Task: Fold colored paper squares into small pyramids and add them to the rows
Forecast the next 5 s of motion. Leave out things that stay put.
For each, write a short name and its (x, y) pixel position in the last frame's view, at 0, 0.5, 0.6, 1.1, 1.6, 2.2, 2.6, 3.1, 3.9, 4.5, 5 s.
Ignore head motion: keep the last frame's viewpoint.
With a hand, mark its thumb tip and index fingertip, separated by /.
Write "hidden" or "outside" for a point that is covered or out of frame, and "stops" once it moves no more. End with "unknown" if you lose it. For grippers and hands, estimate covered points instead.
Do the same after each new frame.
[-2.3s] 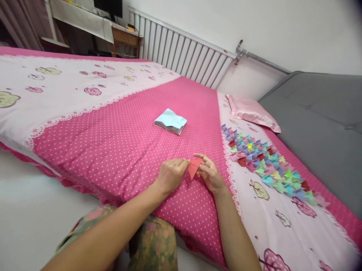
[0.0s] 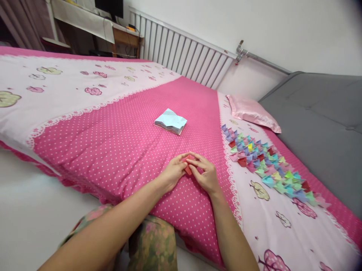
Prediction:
left hand: (190, 164)/(192, 154) (186, 168)/(185, 168) (185, 170)/(185, 166) (185, 174)/(184, 161) (181, 172)/(182, 167) (180, 168)/(182, 168) (183, 163)/(180, 166) (181, 162)/(182, 164) (179, 162)/(182, 163) (176, 166)/(186, 159) (187, 166)/(189, 165)
right hand: (192, 165)/(187, 158) (185, 168)/(181, 160) (185, 169)/(181, 160) (185, 173)/(184, 159) (185, 174)/(185, 157) (188, 174)/(186, 166) (190, 167)/(187, 164) (189, 166)/(186, 163) (194, 171)/(185, 163) (191, 164)/(187, 159) (192, 164)/(190, 159)

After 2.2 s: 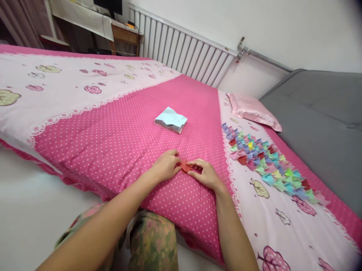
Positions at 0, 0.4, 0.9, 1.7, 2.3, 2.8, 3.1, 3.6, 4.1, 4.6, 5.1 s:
red folded paper: (186, 166) (185, 166) (185, 167) (185, 166) (187, 160) (189, 161) (192, 161) (192, 160) (190, 161) stops
left hand: (180, 166)/(182, 166) (183, 161)/(180, 164) (181, 160)/(182, 162) (179, 160)/(182, 162) (177, 165)/(186, 157) (187, 164)/(189, 163) (189, 162)/(193, 161) (190, 163)/(188, 158) (189, 163)/(190, 163) (188, 163)/(190, 163) (186, 162)/(187, 162)
right hand: (189, 172)/(186, 164) (190, 165)/(187, 162) (189, 164)/(186, 162) (194, 169)/(185, 161) (191, 162)/(187, 158) (192, 162)/(190, 157) (195, 163)/(192, 159) (191, 163)/(195, 157) (192, 163)/(191, 162) stops

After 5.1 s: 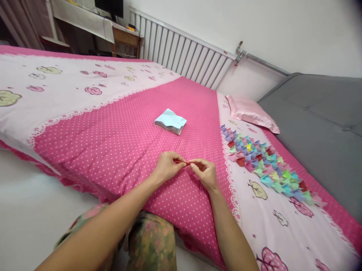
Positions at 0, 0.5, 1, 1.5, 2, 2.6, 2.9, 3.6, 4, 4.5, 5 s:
left hand: (185, 163)/(186, 163) (186, 163)/(187, 162) (187, 164)/(189, 164) (185, 166)/(192, 166) (183, 166)/(191, 156) (190, 162)/(190, 163) (191, 162)/(191, 163) (189, 162)/(190, 162) (190, 163)/(191, 163) (190, 162)/(189, 161) (194, 170)/(195, 161)
right hand: (191, 165)/(189, 161) (197, 162)/(195, 161) (191, 166)/(190, 162) (191, 165)/(191, 163) (194, 163)/(195, 162) (194, 164)/(193, 162) (195, 164)/(192, 162) (195, 165)/(192, 161) (196, 164)/(194, 162) (190, 167)/(191, 157) (192, 166)/(190, 163)

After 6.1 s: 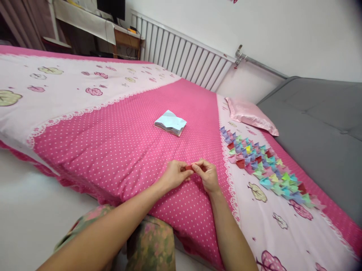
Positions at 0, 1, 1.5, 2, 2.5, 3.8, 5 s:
left hand: (194, 172)/(191, 177) (189, 167)/(190, 161) (186, 164)/(189, 163) (184, 167)/(187, 165) (184, 168)/(188, 167) (183, 167)/(184, 168) (183, 163)/(186, 168)
right hand: (193, 166)/(193, 167) (193, 165)/(192, 159) (189, 168)/(190, 163) (188, 170)/(189, 168) (189, 171)/(189, 170) (192, 171)/(192, 172) (193, 173)/(194, 174)

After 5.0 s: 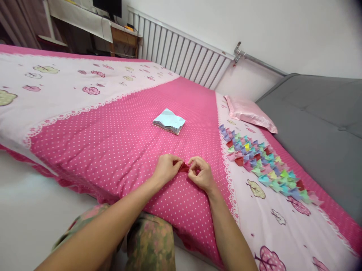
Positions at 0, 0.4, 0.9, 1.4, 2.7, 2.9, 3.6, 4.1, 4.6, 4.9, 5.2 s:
left hand: (182, 162)/(184, 166) (180, 163)/(183, 163) (175, 161)/(178, 157) (178, 165)/(181, 165) (179, 164)/(183, 164) (181, 163)/(183, 164) (176, 164)/(182, 163) (175, 164)/(182, 161) (178, 164)/(183, 164) stops
right hand: (191, 171)/(192, 172) (191, 172)/(192, 173) (192, 172)/(191, 169) (190, 171)/(188, 172) (186, 167)/(185, 167) (186, 167)/(186, 166) (186, 165)/(183, 159) (182, 168)/(181, 167) (179, 164)/(184, 167) (178, 162)/(182, 167) (181, 165)/(180, 166)

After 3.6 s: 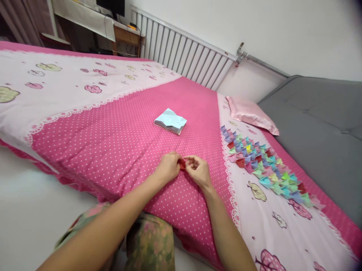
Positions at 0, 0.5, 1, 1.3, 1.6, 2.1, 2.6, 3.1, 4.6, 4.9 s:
right hand: (187, 165)/(184, 159) (183, 169)/(182, 167) (180, 165)/(185, 167) (179, 162)/(183, 167) (182, 165)/(181, 166) (184, 166)/(183, 164) (185, 166)/(182, 168) (183, 166)/(183, 169) (184, 164)/(181, 162) (184, 163)/(181, 164)

